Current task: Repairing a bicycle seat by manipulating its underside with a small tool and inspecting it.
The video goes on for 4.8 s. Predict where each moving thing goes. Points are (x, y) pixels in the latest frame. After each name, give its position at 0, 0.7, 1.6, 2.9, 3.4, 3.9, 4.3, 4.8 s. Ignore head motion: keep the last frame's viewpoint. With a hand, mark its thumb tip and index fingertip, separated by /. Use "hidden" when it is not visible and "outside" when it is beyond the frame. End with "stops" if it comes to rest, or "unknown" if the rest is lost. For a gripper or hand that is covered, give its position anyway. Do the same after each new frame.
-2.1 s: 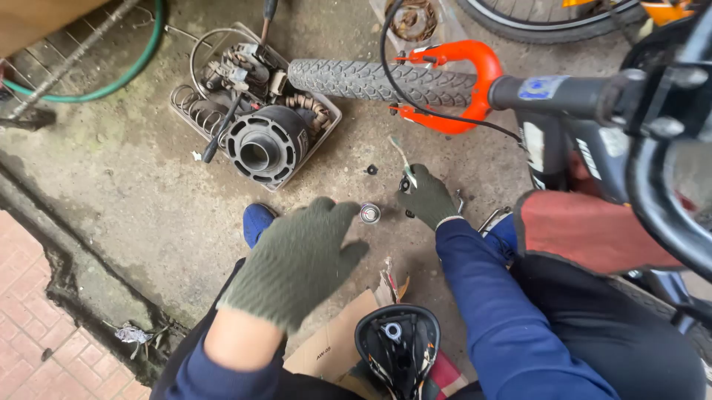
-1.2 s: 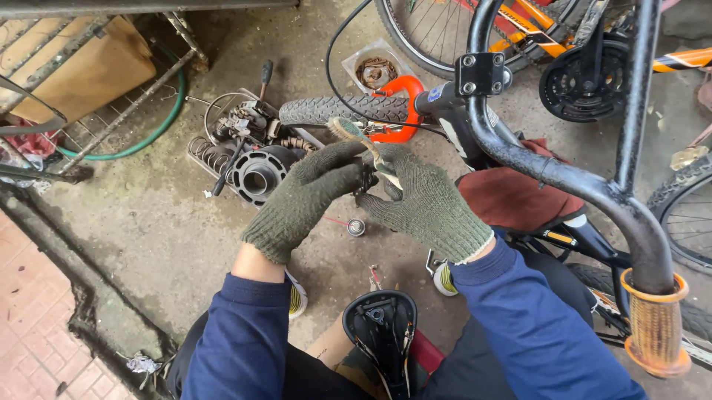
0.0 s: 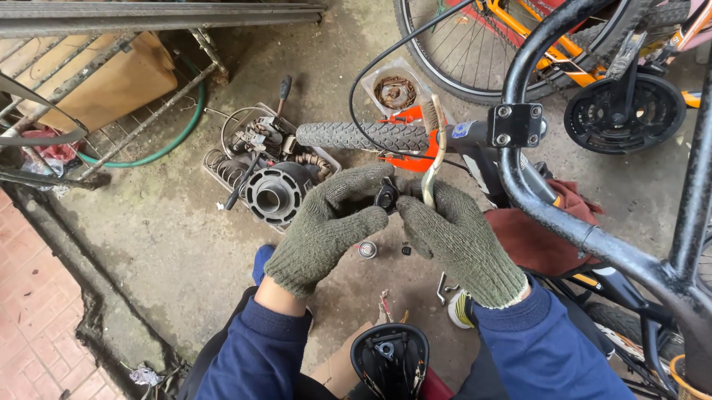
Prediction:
worn toothbrush: (436, 164) (375, 189) (378, 190) (364, 190) (382, 188) (383, 186) (378, 192) (366, 198)
small black metal seat clamp plate: (386, 197) (352, 172) (360, 171) (327, 144) (362, 169) (367, 171) (363, 169) (338, 151)
left hand: (390, 217)/(388, 172) (358, 181)/(346, 140) (371, 181)/(358, 149) (330, 156)/(323, 132) (369, 178)/(357, 146) (372, 179)/(362, 151) (374, 183)/(368, 148) (337, 167)/(337, 134)
right hand: (405, 210)/(398, 204) (386, 214)/(384, 198) (383, 208)/(375, 207) (380, 245)/(371, 224) (389, 213)/(388, 200) (385, 240)/(381, 220) (382, 250)/(377, 223) (377, 252)/(376, 231)

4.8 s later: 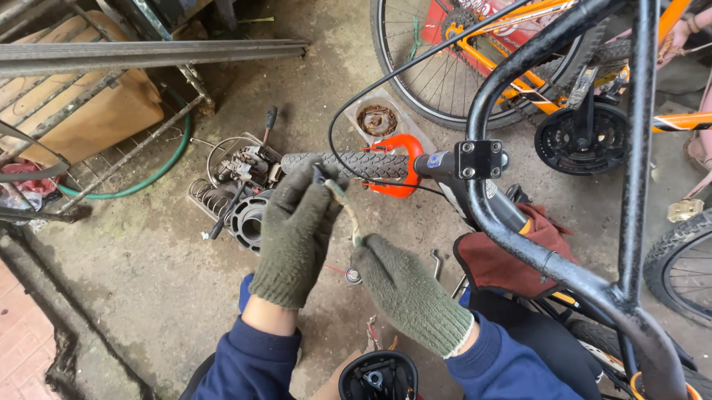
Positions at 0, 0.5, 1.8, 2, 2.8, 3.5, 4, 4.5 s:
worn toothbrush: (352, 217) (362, 213) (371, 203) (355, 213) (359, 214) (382, 197) (375, 206) (365, 213)
small black metal seat clamp plate: (322, 174) (339, 182) (356, 192) (323, 171) (328, 178) (351, 179) (344, 182) (330, 174)
left hand: (321, 190)/(321, 158) (340, 196)/(342, 166) (358, 203)/(355, 167) (312, 184)/(313, 155) (324, 191)/(314, 155) (345, 191)/(346, 160) (340, 198)/(339, 163) (328, 187)/(338, 163)
right hand: (363, 270)/(362, 248) (371, 267)/(366, 243) (380, 255)/(375, 235) (379, 275)/(365, 245) (378, 276)/(367, 250) (392, 238)/(387, 239) (387, 252)/(386, 235) (381, 266)/(376, 246)

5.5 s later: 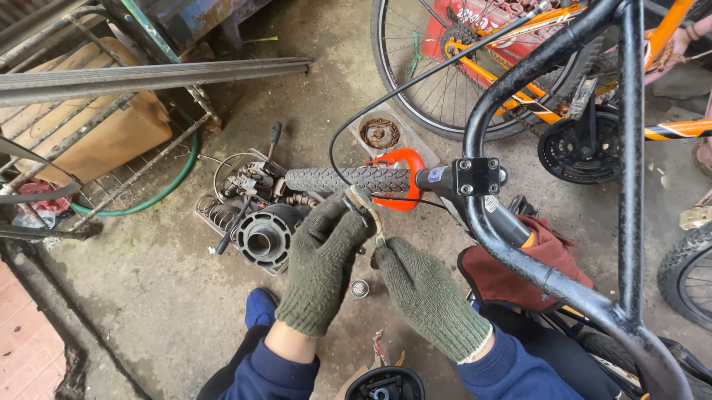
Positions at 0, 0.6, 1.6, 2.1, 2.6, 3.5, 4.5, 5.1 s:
worn toothbrush: (376, 220) (358, 229) (370, 224) (362, 233) (374, 223) (359, 236) (369, 225) (379, 221)
small black metal seat clamp plate: (355, 208) (321, 190) (348, 207) (329, 197) (358, 213) (328, 195) (341, 197) (365, 216)
left hand: (360, 221)/(363, 196) (315, 201)/(320, 182) (356, 220)/(352, 188) (332, 214)/(334, 189) (364, 226)/(363, 193) (328, 210)/(328, 182) (341, 213)/(344, 183) (369, 223)/(368, 196)
right hand: (392, 280)/(378, 246) (378, 290)/(366, 264) (381, 284)/(373, 254) (378, 291)/(369, 267) (382, 281)/(373, 263) (375, 293)/(365, 269) (380, 271)/(377, 259) (390, 274)/(378, 252)

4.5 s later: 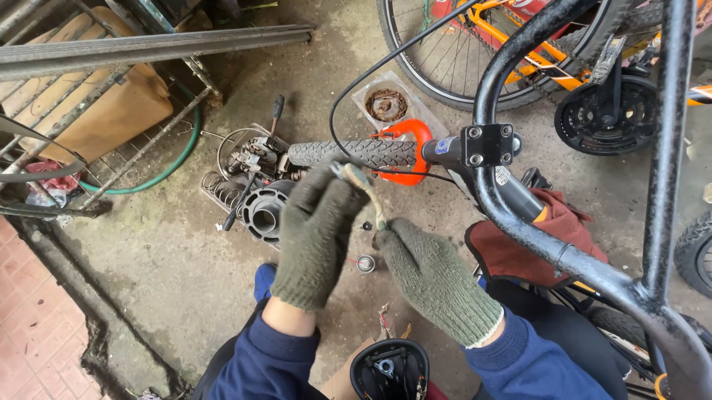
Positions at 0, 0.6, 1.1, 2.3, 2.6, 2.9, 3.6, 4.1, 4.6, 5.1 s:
small black metal seat clamp plate: (344, 173) (370, 194) (352, 181) (347, 169) (338, 166) (342, 168) (350, 171) (344, 167) (354, 172) (353, 168)
left hand: (344, 190)/(347, 158) (374, 201)/(373, 173) (361, 181)/(357, 157) (347, 181)/(340, 158) (342, 177)/(333, 155) (348, 174)/(332, 155) (356, 183)/(340, 160) (340, 178)/(326, 158) (359, 186)/(347, 165) (356, 180)/(346, 160)
right hand: (386, 251)/(383, 239) (397, 254)/(384, 231) (390, 252)/(381, 233) (382, 244)/(391, 223) (391, 240)/(393, 221) (387, 237)/(394, 229) (383, 243)/(378, 224) (383, 267)/(377, 253) (385, 264)/(379, 253) (394, 271)/(381, 246)

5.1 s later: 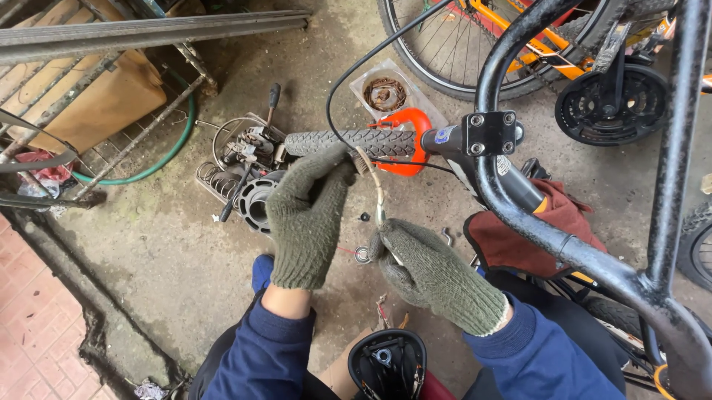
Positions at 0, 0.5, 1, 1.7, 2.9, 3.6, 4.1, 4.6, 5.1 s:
worn toothbrush: (377, 188) (376, 191) (378, 188) (378, 195) (391, 180) (387, 186) (378, 190) (375, 192) (379, 187)
left hand: (353, 170)/(343, 149) (349, 170)/(339, 151) (361, 170)/(350, 151) (354, 176)/(356, 154) (346, 172)/(347, 139) (346, 172)/(350, 137) (342, 165)/(347, 135) (334, 167)/(337, 135) (349, 171)/(347, 143)
right hand: (392, 263)/(378, 238) (381, 266)/(374, 249) (386, 263)/(377, 233) (388, 252)/(379, 227) (400, 230)/(395, 221) (398, 230)/(402, 214) (393, 247)/(382, 219) (393, 245)/(384, 220) (386, 230)/(383, 228)

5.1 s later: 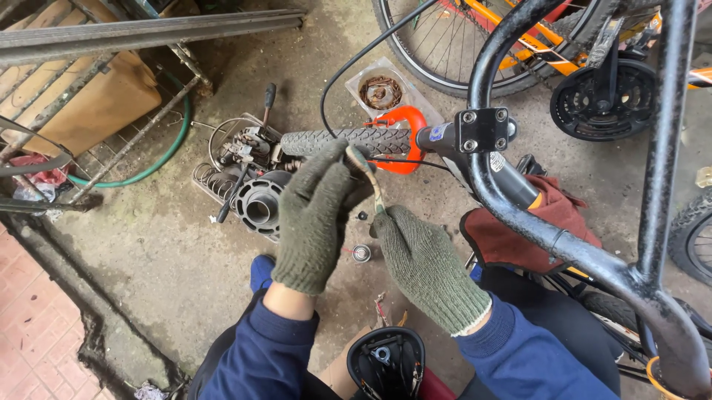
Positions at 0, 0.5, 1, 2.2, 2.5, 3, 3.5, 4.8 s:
worn toothbrush: (375, 187) (371, 186) (360, 198) (367, 190) (369, 189) (369, 195) (376, 185) (376, 187)
small black metal seat clamp plate: (346, 157) (350, 153) (319, 153) (339, 158) (319, 151) (340, 154) (344, 161) (340, 147)
left hand: (344, 171)/(341, 143) (339, 163)/(335, 139) (310, 148)/(306, 128) (335, 165)/(329, 141) (306, 155)/(305, 137) (331, 159)/(330, 139) (334, 164)/(328, 144) (332, 157)/(306, 127)
right hand: (382, 230)/(380, 227) (384, 241)/(377, 218) (382, 262)/(366, 237) (379, 228)/(377, 216) (381, 230)/(374, 226) (365, 231)/(377, 221) (389, 241)/(380, 216) (407, 230)/(398, 210)

